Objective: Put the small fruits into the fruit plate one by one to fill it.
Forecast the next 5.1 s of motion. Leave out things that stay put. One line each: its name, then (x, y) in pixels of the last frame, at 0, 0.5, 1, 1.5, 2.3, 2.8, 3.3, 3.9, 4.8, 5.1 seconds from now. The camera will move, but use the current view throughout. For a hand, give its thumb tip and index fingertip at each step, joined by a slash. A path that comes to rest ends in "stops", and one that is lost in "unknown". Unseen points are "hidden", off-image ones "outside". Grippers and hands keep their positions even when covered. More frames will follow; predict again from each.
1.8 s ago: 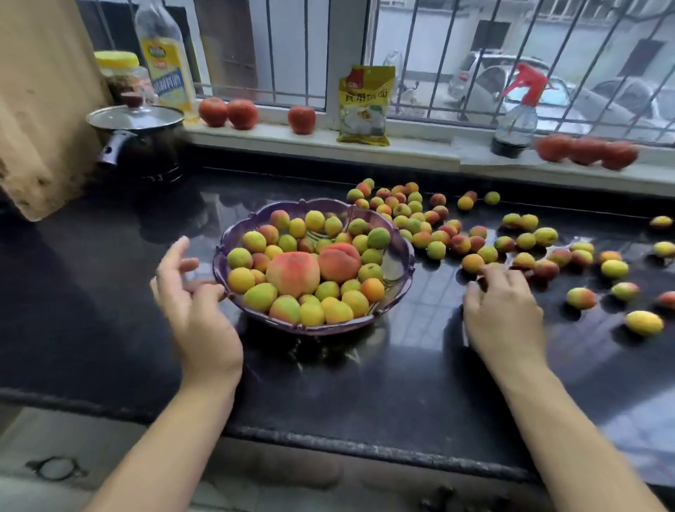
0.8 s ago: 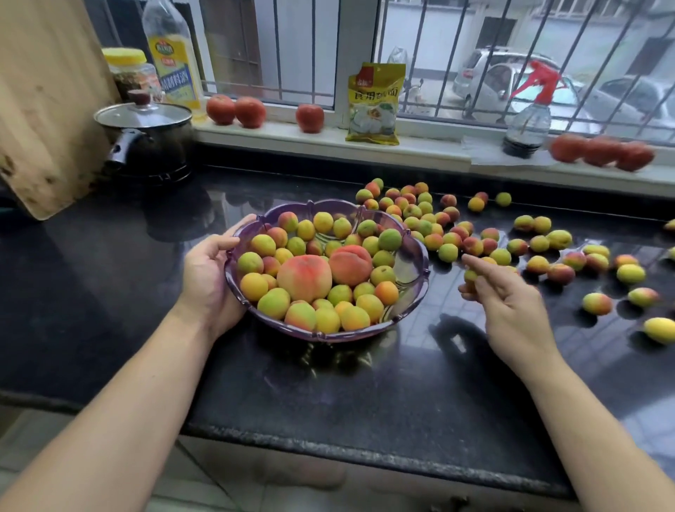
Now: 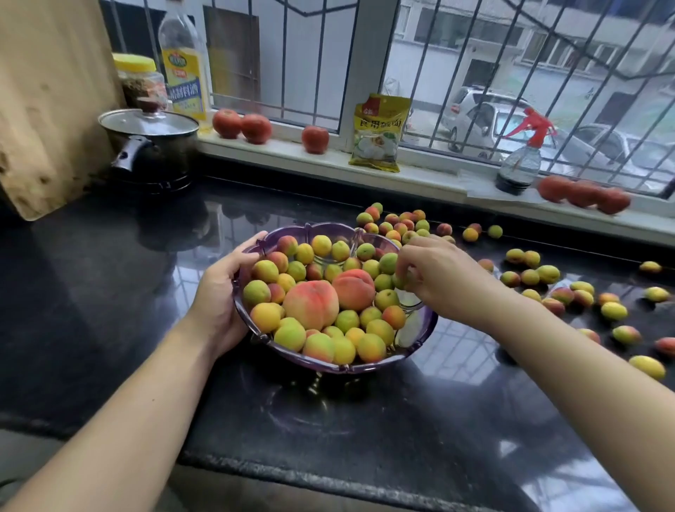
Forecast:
purple plastic fruit bowl: (334, 298) (335, 301) (341, 312) (336, 304) (337, 298) (337, 305) (342, 309) (334, 300) stops
small orange-green fruit: hidden hidden hidden (400, 185) (406, 296) stops
small dark red fruit: hidden hidden hidden hidden (354, 217) (354, 217) (352, 203) (403, 298) (407, 321) (407, 321)
left hand: (254, 257)/(269, 238) (250, 260)/(266, 235) (238, 248)/(268, 236) (245, 251)/(268, 235) (249, 256)/(266, 234) (249, 255)/(270, 234) (248, 254)/(270, 235) (249, 255)/(267, 235) (253, 268)/(264, 232) (254, 270)/(265, 234)
right hand: (405, 284)/(400, 279) (433, 234)/(425, 232) (374, 220)/(357, 212) (386, 193)/(382, 181) (407, 303)/(400, 285) (382, 209)/(374, 208) (348, 208)/(347, 198) (398, 312)/(403, 292) (529, 341)/(532, 337) (511, 340)/(530, 330)

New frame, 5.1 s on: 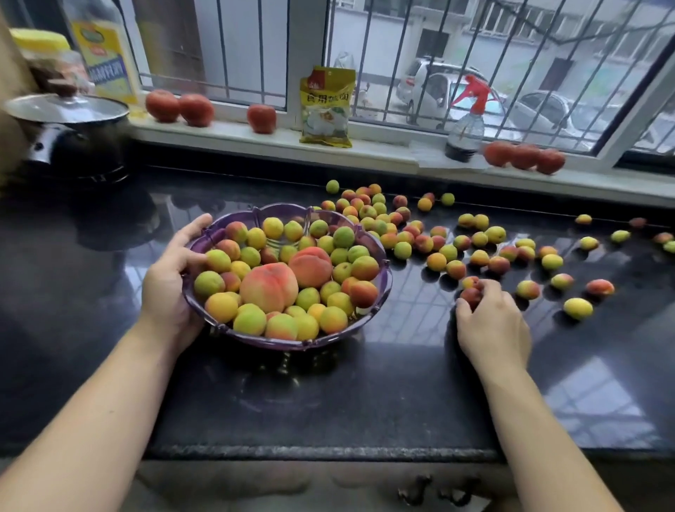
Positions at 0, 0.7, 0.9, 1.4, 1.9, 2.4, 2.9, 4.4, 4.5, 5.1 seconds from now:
purple plastic fruit bowl: (287, 278) (290, 277) (292, 277) (293, 277) (293, 277) (264, 263) (269, 261) (268, 271) (269, 271) (280, 269)
small yellow-red fruit: (471, 297) (363, 285) (367, 292) (361, 302) (335, 278) (335, 278) (335, 278) hidden hidden hidden
small green and red fruit: hidden hidden hidden hidden hidden hidden (345, 183) (336, 290) (354, 267) (354, 267)
left hand: (204, 258)/(212, 220) (203, 260)/(213, 224) (204, 261)/(214, 224) (204, 261)/(215, 223) (195, 269)/(200, 222) (163, 261)/(169, 226) (165, 249)/(176, 211) (165, 245)/(181, 222) stops
right hand: (463, 298)/(479, 287) (360, 293)/(340, 272) (350, 308)/(339, 310) (351, 303)/(331, 303) (403, 210)/(380, 211) (364, 206)/(371, 209) (326, 193)/(319, 179) (325, 267)/(324, 274) (320, 259)/(320, 267) (390, 239)/(390, 231)

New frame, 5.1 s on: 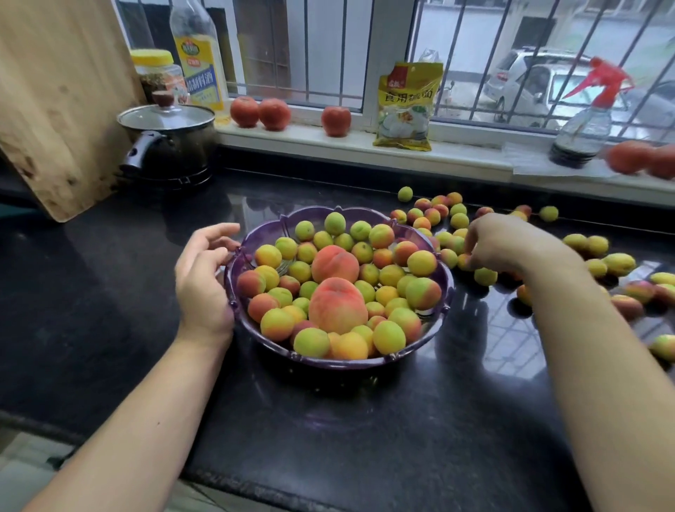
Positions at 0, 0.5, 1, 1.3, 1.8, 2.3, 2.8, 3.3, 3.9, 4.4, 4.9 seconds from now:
small red-green fruit: hidden (442, 241) (370, 261) (372, 288) stops
small red and yellow-green fruit: (398, 217) (398, 217) (398, 217) (398, 217) (398, 217) (398, 181) (381, 249) (370, 266) stops
left hand: (221, 252)/(240, 231) (225, 249)/(247, 238) (231, 250)/(249, 237) (230, 250)/(249, 237) (234, 252)/(254, 228) (235, 253)/(254, 229) (234, 254)/(253, 230) (234, 252)/(253, 229) (239, 256)/(254, 228) (216, 254)/(235, 231) (221, 238)/(249, 237)
right hand: (470, 260)/(470, 251) (440, 262)/(454, 263) (363, 258)/(349, 252) (362, 275)/(370, 282) (421, 187)/(405, 184) (391, 189)/(388, 176) (375, 247)/(355, 238) (378, 257)/(356, 258) (430, 194)/(409, 198) (388, 238)/(383, 213) (406, 177)/(399, 165)

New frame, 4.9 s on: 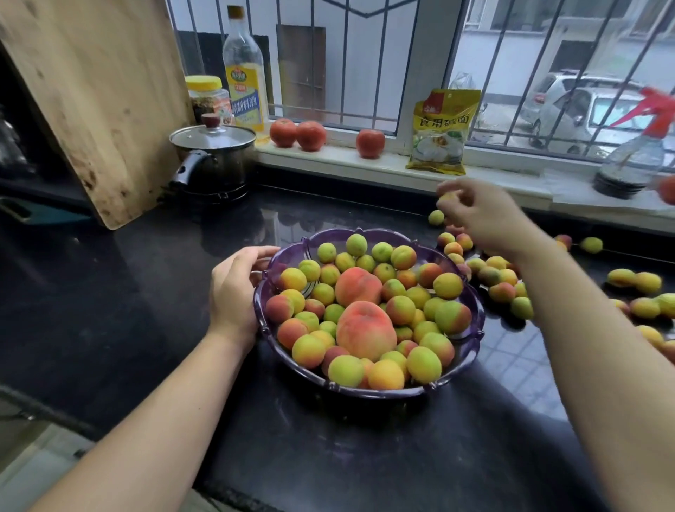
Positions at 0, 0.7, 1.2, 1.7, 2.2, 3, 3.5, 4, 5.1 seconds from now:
purple plastic fruit bowl: (368, 312) (367, 311) (366, 311) (365, 311) (366, 311) (270, 310) (280, 310) (358, 310) (356, 309)
small yellow-green fruit: (450, 201) (409, 303) (413, 296) (411, 306) (403, 297) stops
small blushed yellow-green fruit: hidden hidden hidden hidden hidden (396, 251) (391, 255) (384, 260) (354, 274)
left hand: (256, 254)/(281, 255) (257, 253)/(283, 257) (260, 256)/(282, 260) (263, 256)/(283, 259) (264, 256)/(286, 254) (168, 289)/(184, 263) (168, 282)/(202, 277) (240, 303)/(245, 297) (251, 262)/(276, 272)
right hand: (439, 203)/(433, 190) (412, 307)/(388, 292) (416, 310)/(386, 295) (415, 315)/(388, 306) (413, 299)/(388, 296) (460, 243)/(444, 236) (388, 246)/(387, 233) (394, 267)/(365, 242) (341, 290)/(321, 271)

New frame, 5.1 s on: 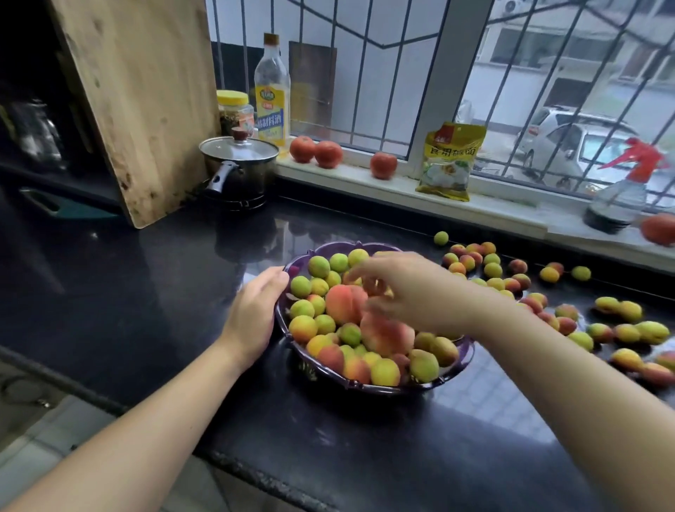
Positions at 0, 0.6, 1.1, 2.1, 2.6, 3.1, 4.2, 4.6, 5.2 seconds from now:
small round green fruit: (441, 239) (424, 235) (404, 231) (352, 276) (359, 275) stops
small yellow-green fruit: hidden hidden hidden hidden hidden (460, 280) (327, 311) (327, 322) (329, 321)
left hand: (284, 269)/(303, 279) (282, 274)/(302, 273) (282, 273)/(301, 272) (282, 277)/(295, 293) (285, 277)/(296, 295) (283, 274)/(299, 283) (285, 273)/(290, 293) stops
right hand: (365, 299)/(347, 281) (441, 250)/(434, 242) (395, 237)/(397, 220) (362, 276)/(350, 262) (449, 234)/(435, 229) (455, 277)/(463, 267) (322, 307)/(320, 296) (326, 317)/(323, 309) (437, 282)/(431, 266)

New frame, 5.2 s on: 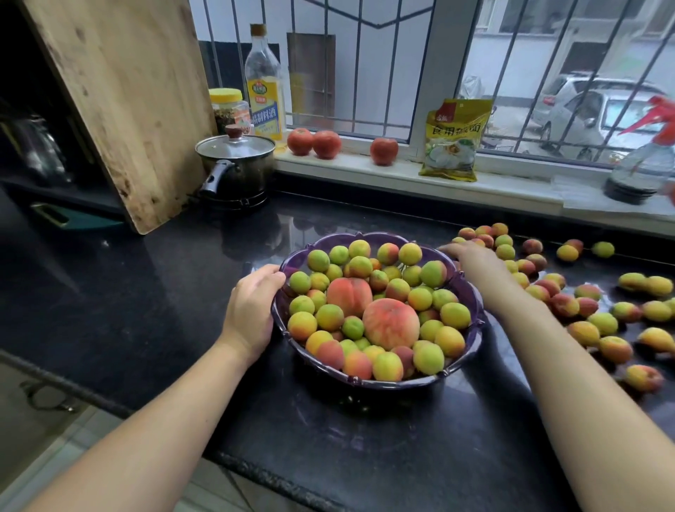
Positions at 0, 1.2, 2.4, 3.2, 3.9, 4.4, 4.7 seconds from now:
small green fruit: hidden hidden (532, 309) (381, 324) (373, 334) stops
right hand: (445, 269)/(437, 253) (336, 338)/(334, 315) (520, 312)/(544, 301) (374, 320)/(367, 310) (379, 306)/(363, 307) (362, 314)/(366, 314) (361, 326)/(351, 302)

